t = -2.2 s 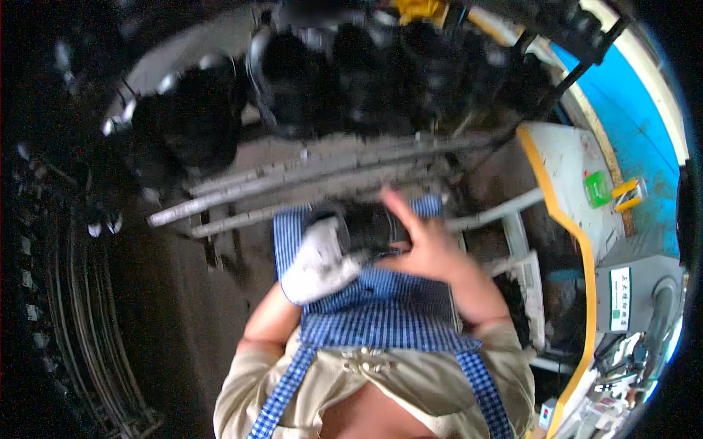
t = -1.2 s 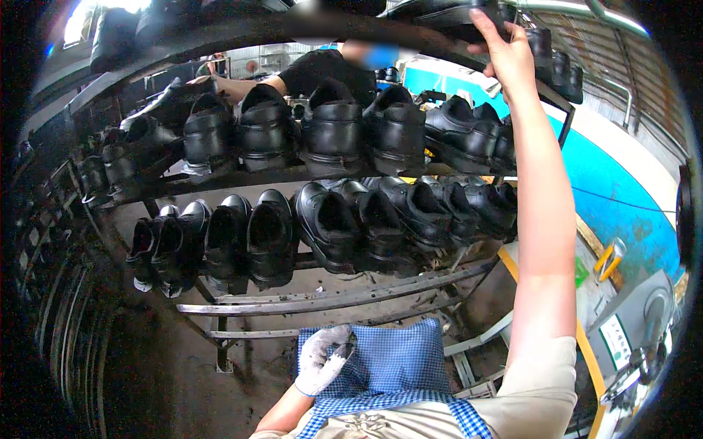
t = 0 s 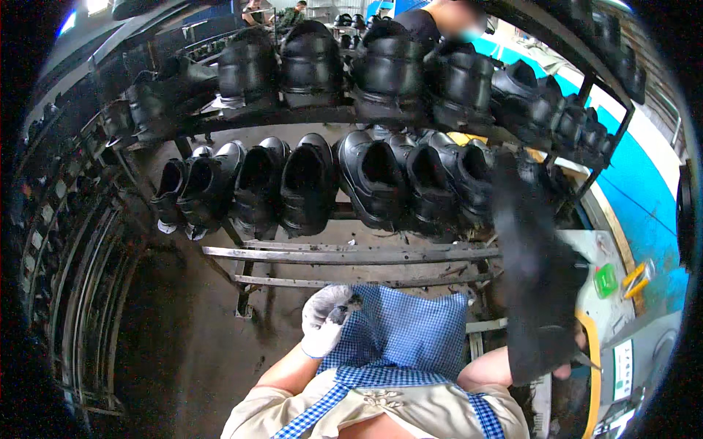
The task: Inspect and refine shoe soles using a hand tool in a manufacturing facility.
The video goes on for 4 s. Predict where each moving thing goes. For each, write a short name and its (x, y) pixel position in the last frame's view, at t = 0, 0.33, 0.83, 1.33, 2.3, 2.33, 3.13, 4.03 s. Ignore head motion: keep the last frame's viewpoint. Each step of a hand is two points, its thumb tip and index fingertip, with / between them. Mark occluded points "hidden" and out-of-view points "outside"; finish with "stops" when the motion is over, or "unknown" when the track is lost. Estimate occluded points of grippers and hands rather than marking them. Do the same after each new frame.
black leather shoe: (536, 274) (424, 319) (393, 286) (385, 284) (372, 274) (367, 271) (391, 305) (388, 316)
small trimming knife: (585, 361) (548, 356) (484, 342) (422, 322) hidden hidden hidden (439, 295)
left hand: (340, 312)/(345, 293) (413, 335)/(418, 304) (390, 300)/(391, 280) (399, 308)/(405, 290) (381, 291)/(385, 277) (373, 283)/(379, 270) (355, 280)/(338, 254) (394, 311)/(392, 277)
right hand: (545, 365)/(553, 348) (437, 325)/(439, 308) (409, 295)/(419, 263) (415, 301)/(416, 291) (397, 329)/(401, 325) (392, 334)/(395, 332) (425, 349)/(427, 332) (429, 307)/(419, 296)

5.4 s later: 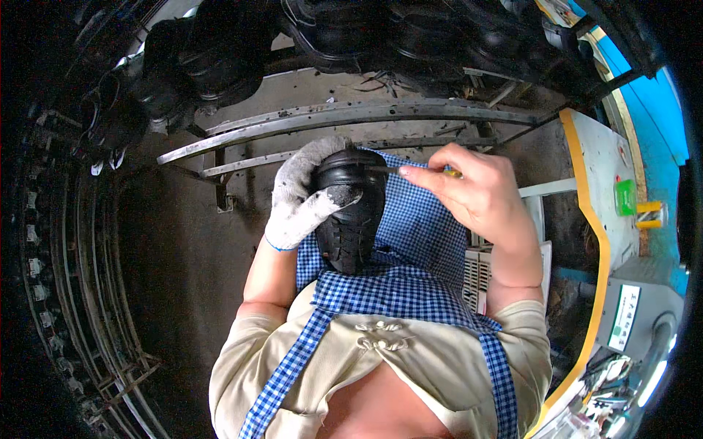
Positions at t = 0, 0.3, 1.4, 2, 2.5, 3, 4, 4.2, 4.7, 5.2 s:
black leather shoe: (350, 209) (348, 209) (376, 165) hidden hidden hidden hidden hidden hidden hidden
black leather shoe: hidden hidden hidden hidden hidden hidden (363, 186) (348, 130) (345, 138) (342, 144)
small trimming knife: (401, 170) (397, 161) (487, 178) (641, 150) hidden hidden (530, 172) (498, 98) (468, 151) (456, 158)
left hand: (349, 196)/(341, 148) (348, 196)/(336, 149) (273, 151)/(284, 131) (287, 170)/(313, 156) (297, 172)/(314, 154) (294, 169)/(310, 152) (234, 181)/(289, 147) (247, 158)/(285, 136) (242, 170)/(272, 140) (245, 170)/(274, 140)
right hand: (434, 185)/(411, 173) (420, 176)/(394, 163) (440, 221)/(443, 174) unknown

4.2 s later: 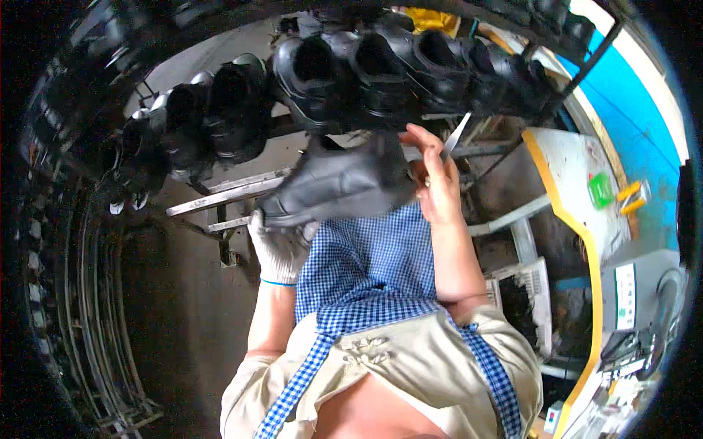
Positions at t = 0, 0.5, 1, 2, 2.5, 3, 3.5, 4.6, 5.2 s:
black leather shoe: (338, 184) (336, 192) (334, 197) (339, 203) (330, 220) (337, 219) (336, 246) (363, 202) hidden
small trimming knife: (454, 139) (438, 188) (429, 197) (449, 184) (407, 195) (407, 219) (396, 204) hidden hidden
left hand: (257, 210)/(287, 192) (253, 221)/(276, 197) (254, 222)/(277, 197) (260, 221)/(283, 199) (256, 230)/(275, 203) (295, 207)/(275, 187) (332, 234)/(319, 193) (238, 205)/(262, 181) (272, 233)/(287, 211)
right hand: (426, 152)/(411, 134) (406, 184)/(408, 177) (400, 197)/(405, 190) (415, 193)/(408, 191) (398, 213)/(390, 210) (396, 230)/(386, 225) (389, 217)/(383, 193) (427, 234)/(428, 196) unknown

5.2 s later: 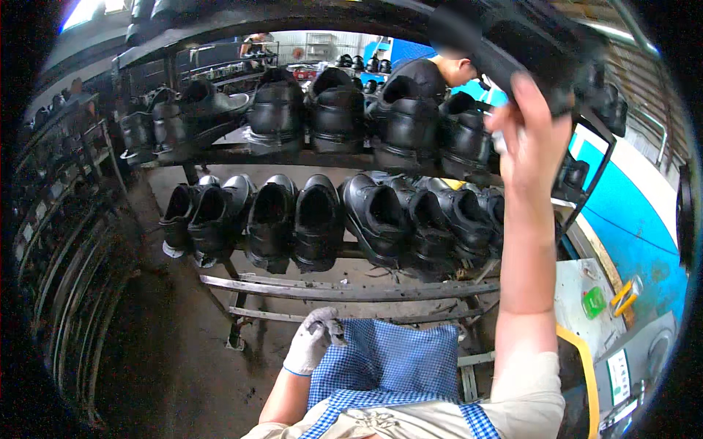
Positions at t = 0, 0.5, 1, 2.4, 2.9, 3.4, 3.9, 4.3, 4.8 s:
black leather shoe: (516, 49) outside outside stops
black leather shoe: hidden outside outside (348, 341) (328, 345) (382, 321) (372, 335) (363, 332) (247, 337)
small trimming knife: hidden hidden hidden (415, 328) (439, 323) (460, 317) (440, 329) (425, 338) (407, 348)
left hand: (316, 329)/(329, 315) (311, 329)/(320, 317) (310, 328)/(321, 314) (334, 322)/(326, 292) (267, 300)/(288, 283) (314, 309)/(312, 290) (326, 328)/(327, 317) (361, 353)/(361, 334) (283, 388)/(261, 334)
right hand: (518, 82)/(508, 72) outside outside (405, 336)/(403, 319) (386, 385)/(392, 344) (439, 349)/(425, 326) (385, 366)/(402, 315) (372, 362)/(391, 314) (384, 357)/(385, 335)

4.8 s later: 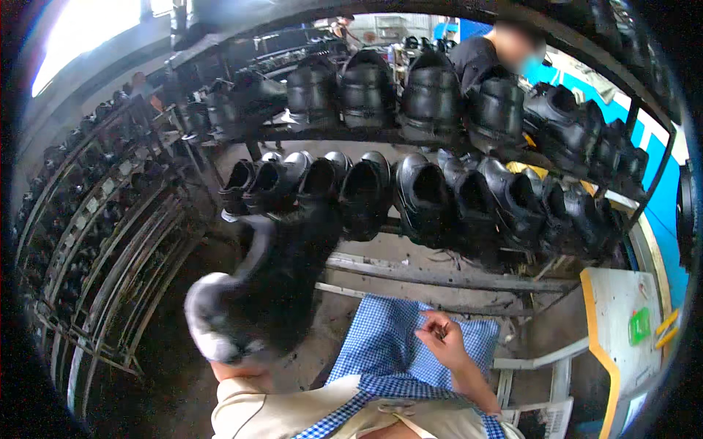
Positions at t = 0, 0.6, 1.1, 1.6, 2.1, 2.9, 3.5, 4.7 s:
black leather shoe: (275, 283) outside outside hidden hidden hidden hidden hidden
black leather shoe: hidden hidden outside (188, 60) (381, 288) (389, 325) (392, 343) (360, 310)
small trimming knife: (438, 331) (424, 336) (428, 335) (435, 320) (468, 255) (457, 307) hidden hidden
left hand: (276, 321)/(277, 276) outside (228, 0)/outside (171, 121)/(146, 111) (339, 309)/(334, 292) (402, 311)/(406, 279) (417, 327)/(423, 298) (323, 277)/(332, 265)
right hand: (414, 336)/(421, 314) (403, 344)/(402, 338) (407, 339)/(404, 337) (410, 332)/(407, 329) (444, 263)/(443, 248) (424, 308)/(428, 286) (451, 323)/(445, 316) (416, 358)/(423, 322)

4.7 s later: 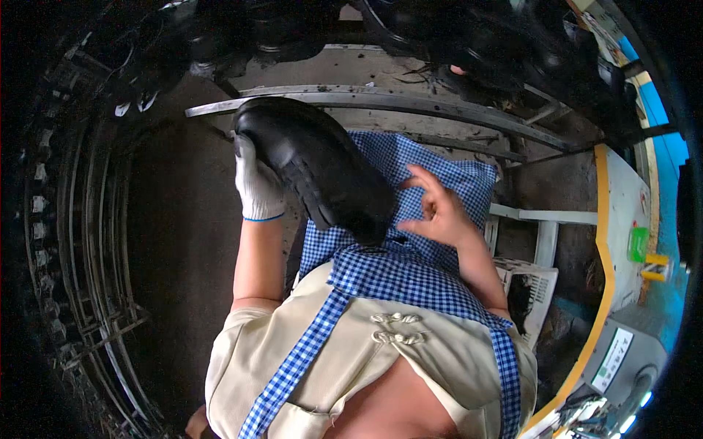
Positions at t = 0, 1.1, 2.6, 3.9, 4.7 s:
black leather shoe: (316, 167) (361, 158) hidden hidden hidden
small trimming knife: hidden hidden (354, 182) (388, 162) (417, 123)
left hand: (248, 140)/(262, 115) (291, 169)/(304, 159) unknown
right hand: (403, 225)/(407, 174) (396, 197)/(420, 140) (319, 201)/(323, 141) (351, 174)/(339, 160) (354, 146)/(369, 107)

